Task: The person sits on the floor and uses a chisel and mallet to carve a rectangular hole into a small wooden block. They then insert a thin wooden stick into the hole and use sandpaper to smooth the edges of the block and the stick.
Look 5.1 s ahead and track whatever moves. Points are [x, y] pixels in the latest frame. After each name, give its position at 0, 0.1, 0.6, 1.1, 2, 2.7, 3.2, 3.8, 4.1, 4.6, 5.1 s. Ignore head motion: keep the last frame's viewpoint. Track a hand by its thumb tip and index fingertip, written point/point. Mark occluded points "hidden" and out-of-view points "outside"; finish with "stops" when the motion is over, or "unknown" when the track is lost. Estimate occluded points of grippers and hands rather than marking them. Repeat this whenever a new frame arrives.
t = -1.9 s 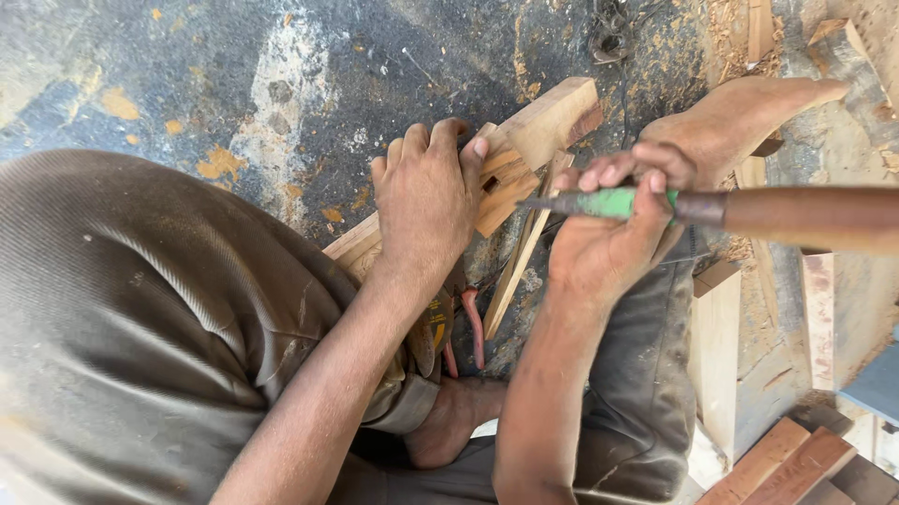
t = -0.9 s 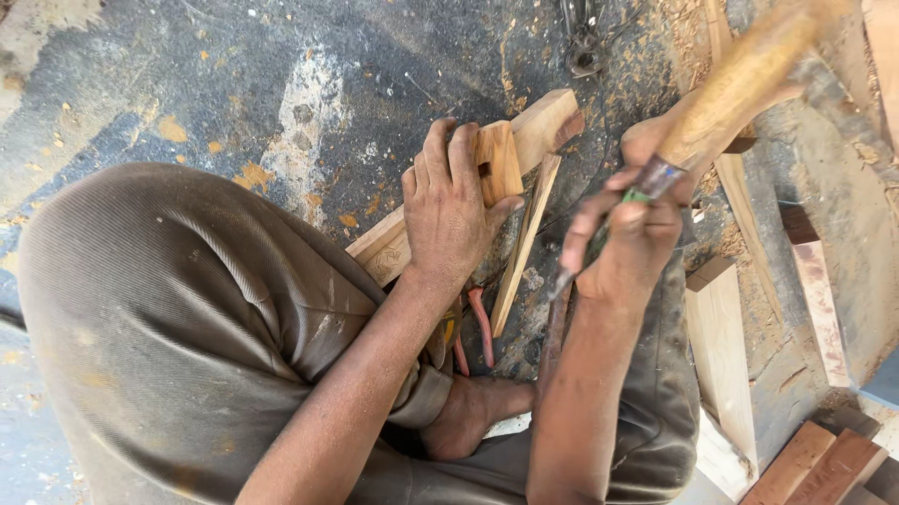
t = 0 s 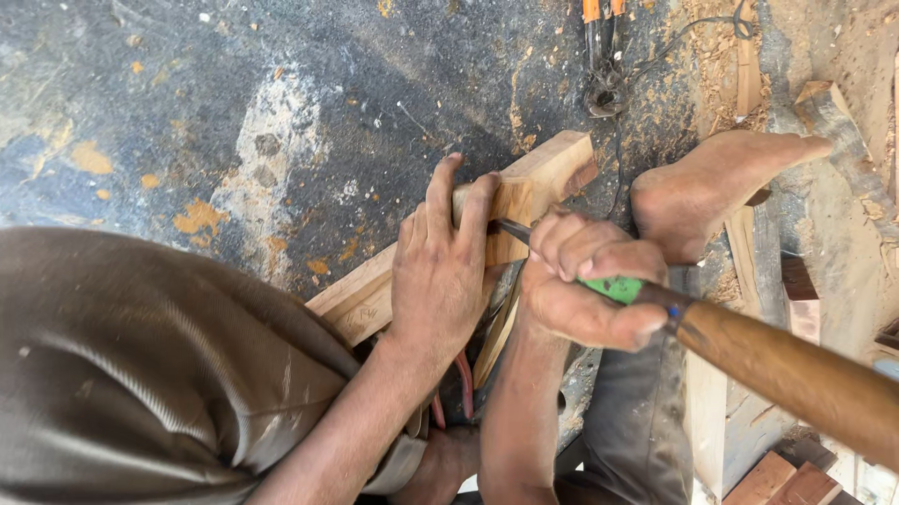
wood-handled chisel with green tape: [685, 317] [689, 319] [675, 315] [675, 317] [638, 289] [774, 331] [667, 298] outside [658, 421] [632, 380] [626, 380]
square wooden block with a hole: [499, 224] [501, 224] [506, 221] [508, 217] [506, 207] [472, 198] [472, 198] [472, 198] [472, 198] [467, 194] [479, 196]
left hand: [475, 240]/[483, 172] [482, 235]/[482, 166] [505, 240]/[485, 160] [490, 227]/[483, 159] [511, 280]/[499, 157] [823, 382]/[820, 298] [702, 339]/[673, 313] outside [614, 203]/[579, 162] [549, 194]/[501, 186] [550, 191]/[493, 181]
right hand: [669, 330]/[600, 266] [679, 340]/[609, 272] [655, 336]/[585, 265] [657, 344]/[593, 268] [613, 262]/[585, 238] outside/[892, 412] outside [603, 409]/[613, 366] [614, 383]/[609, 353] [596, 316]/[599, 299] [589, 312]/[593, 301]

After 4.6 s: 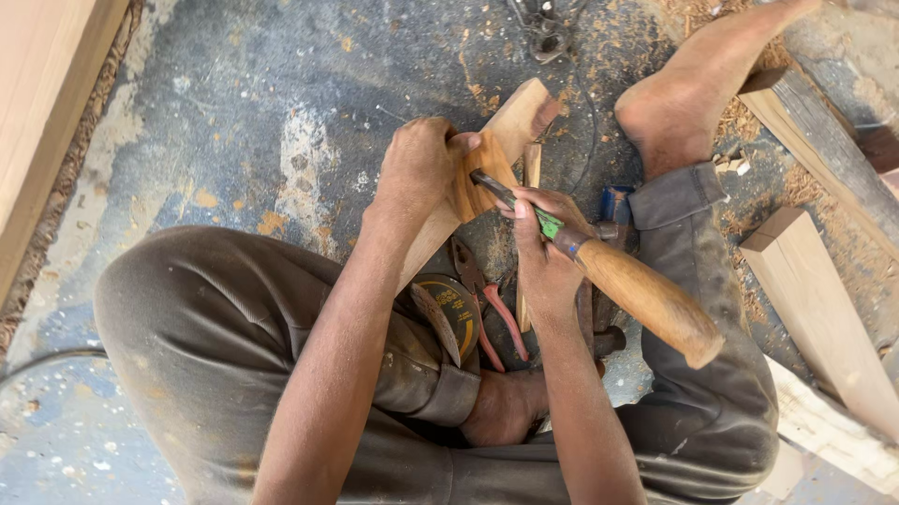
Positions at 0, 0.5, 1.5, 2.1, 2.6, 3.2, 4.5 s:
wood-handled chisel with green tape: [577, 248] [418, 224] [377, 243] [369, 238] [392, 236] [424, 275] [334, 266]
square wooden block with a hole: [476, 175] [490, 174] stops

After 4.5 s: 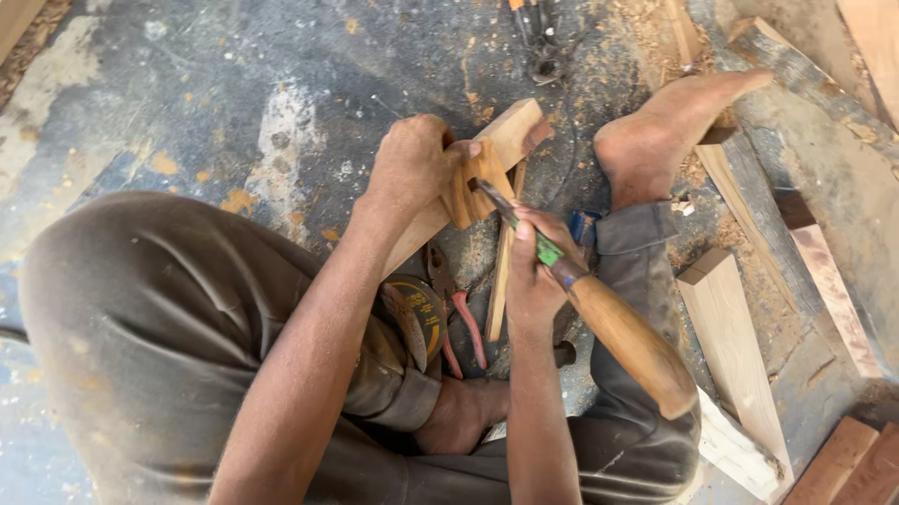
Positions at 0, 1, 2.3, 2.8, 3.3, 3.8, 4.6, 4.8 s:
wood-handled chisel with green tape: [575, 279] [561, 248] [536, 235] [521, 230] stops
square wooden block with a hole: [473, 182] [475, 169] [534, 97] [512, 32] [582, 85] [475, 70] [442, 81] [439, 74]
thin wooden stick: [504, 252] [504, 252] [523, 251] [521, 248] [559, 268] [472, 255] [456, 267] [451, 263]
left hand: [479, 146]/[451, 153] [478, 136]/[448, 142] [470, 79]/[517, 55] [439, 28]/outside [512, 84]/[558, 41] [425, 45]/[469, 62] [385, 48]/[422, 80] [386, 44]/[420, 75]
right hand: [524, 222]/[524, 212] [509, 202]/[507, 191] [502, 279]/[534, 253] [506, 294]/[523, 277] [535, 341]/[556, 287] [473, 337]/[484, 279] [464, 339]/[467, 281] [464, 334]/[463, 281]

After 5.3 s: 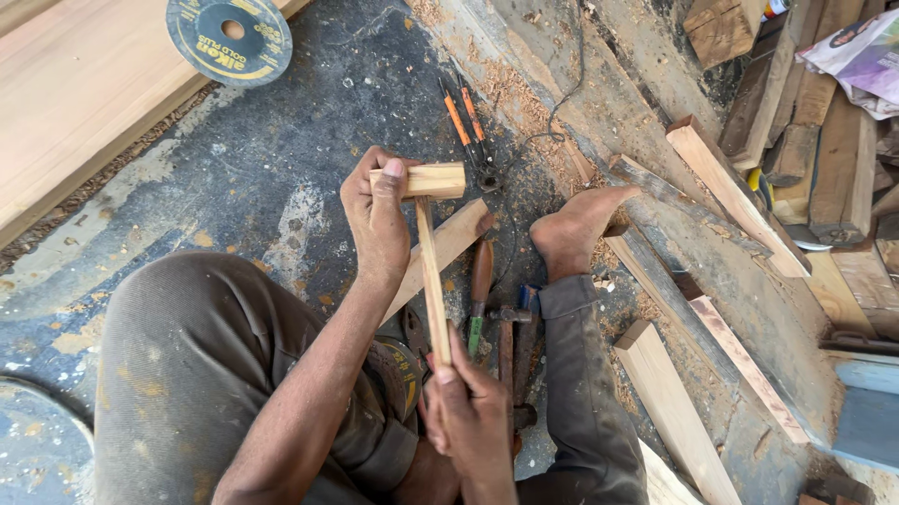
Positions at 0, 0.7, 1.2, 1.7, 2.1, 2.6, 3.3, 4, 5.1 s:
square wooden block with a hole: [420, 181] [362, 139] [413, 181] [443, 215] [441, 236] [484, 206] [501, 202] [457, 190] [464, 222]
thin wooden stick: [433, 288] [544, 375] [552, 378] [506, 363] [519, 376] [605, 340] [534, 320] [496, 283] [495, 314]
left hand: [397, 164]/[411, 189] [285, 68]/[394, 74] [319, 132]/[447, 113] [341, 165]/[455, 165] [338, 224]/[454, 211] [492, 216]/[510, 164] [490, 204]/[509, 177] [446, 178]/[453, 175] [476, 207]/[490, 191]
right hand: [441, 366]/[438, 327] [549, 400]/[547, 346] [482, 280]/[478, 232] [479, 260]/[481, 216] [517, 335]/[524, 288] [596, 417]/[602, 384] [563, 414]/[566, 351] [528, 365]/[523, 313] [512, 376]/[518, 323]

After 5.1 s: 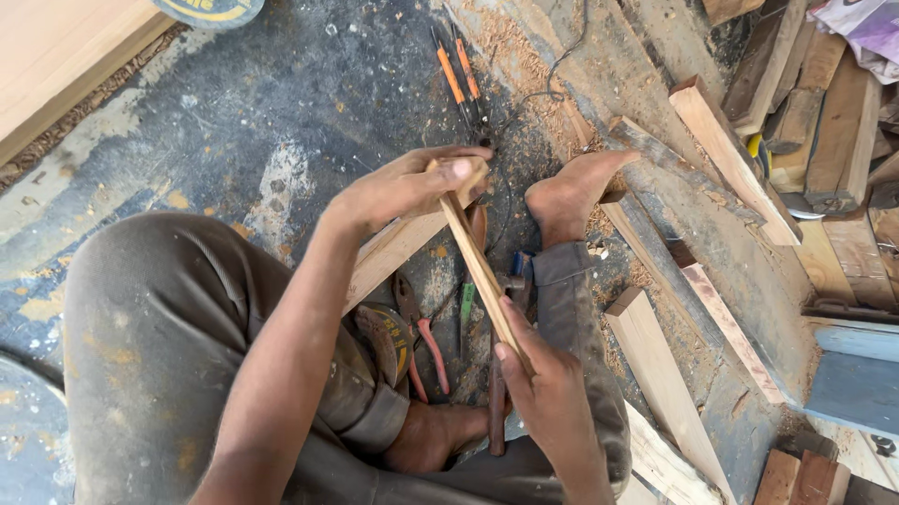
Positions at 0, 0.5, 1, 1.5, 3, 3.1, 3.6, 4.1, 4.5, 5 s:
square wooden block with a hole: [452, 184] [398, 133] [467, 181] [470, 183] [516, 248] [519, 317] [462, 454] [530, 440] [559, 283] [555, 268]
thin wooden stick: [483, 281] [564, 364] [491, 300] [489, 295] [451, 246] [478, 247] [468, 355] [525, 368] [529, 281] [526, 264]
left hand: [466, 167]/[482, 151] [398, 84]/[447, 89] [454, 188]/[499, 151] [460, 187]/[499, 156] [510, 267]/[522, 189] [498, 257]/[510, 208] [459, 236]/[464, 227] [479, 269]/[478, 263] [543, 240]/[549, 222] [540, 215]/[546, 212]
right hand: [499, 343]/[507, 290] [581, 435]/[591, 385] [522, 374]/[512, 328] [511, 364]/[505, 318] [569, 227]/[544, 202] [642, 282]/[608, 208] [561, 320]/[541, 301] [527, 432]/[524, 402] [553, 259]/[532, 243] [548, 243]/[534, 229]

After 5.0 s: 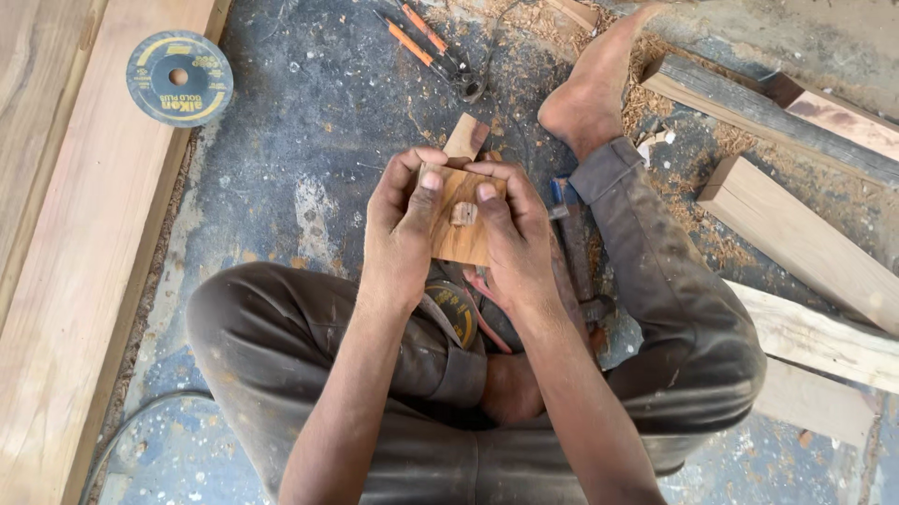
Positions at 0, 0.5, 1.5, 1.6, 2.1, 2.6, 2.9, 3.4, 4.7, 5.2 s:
wood-handled chisel with green tape: [516, 216] [516, 216] [516, 216] [516, 216] [516, 216] [516, 216] [516, 222] [548, 215] [465, 211] [452, 202]
square wooden block with a hole: [461, 215] [450, 218] [460, 219] [475, 230] [429, 339] [439, 248] [440, 193] [434, 183] [446, 161] [445, 204]
thin wooden stick: [465, 213] [453, 219] [477, 222] [493, 244] [416, 269] [443, 224] [411, 164] [425, 124] [444, 159] [419, 172]
left hand: [437, 164]/[450, 155] [418, 190]/[431, 185] [438, 202]/[441, 187] [437, 210]/[447, 178] [386, 180]/[412, 184] [481, 187]/[447, 227] [453, 133]/[426, 171] [460, 106]/[454, 127] [495, 166]/[479, 92] [478, 157]/[457, 102]
right hand: [481, 180]/[465, 172] [472, 194]/[453, 192] [484, 193]/[471, 194] [508, 203]/[490, 193] [484, 375]/[465, 321] [552, 257]/[547, 235] [502, 258]/[517, 233] [527, 266]/[536, 261] [471, 261]/[473, 270] [464, 251]/[472, 259]

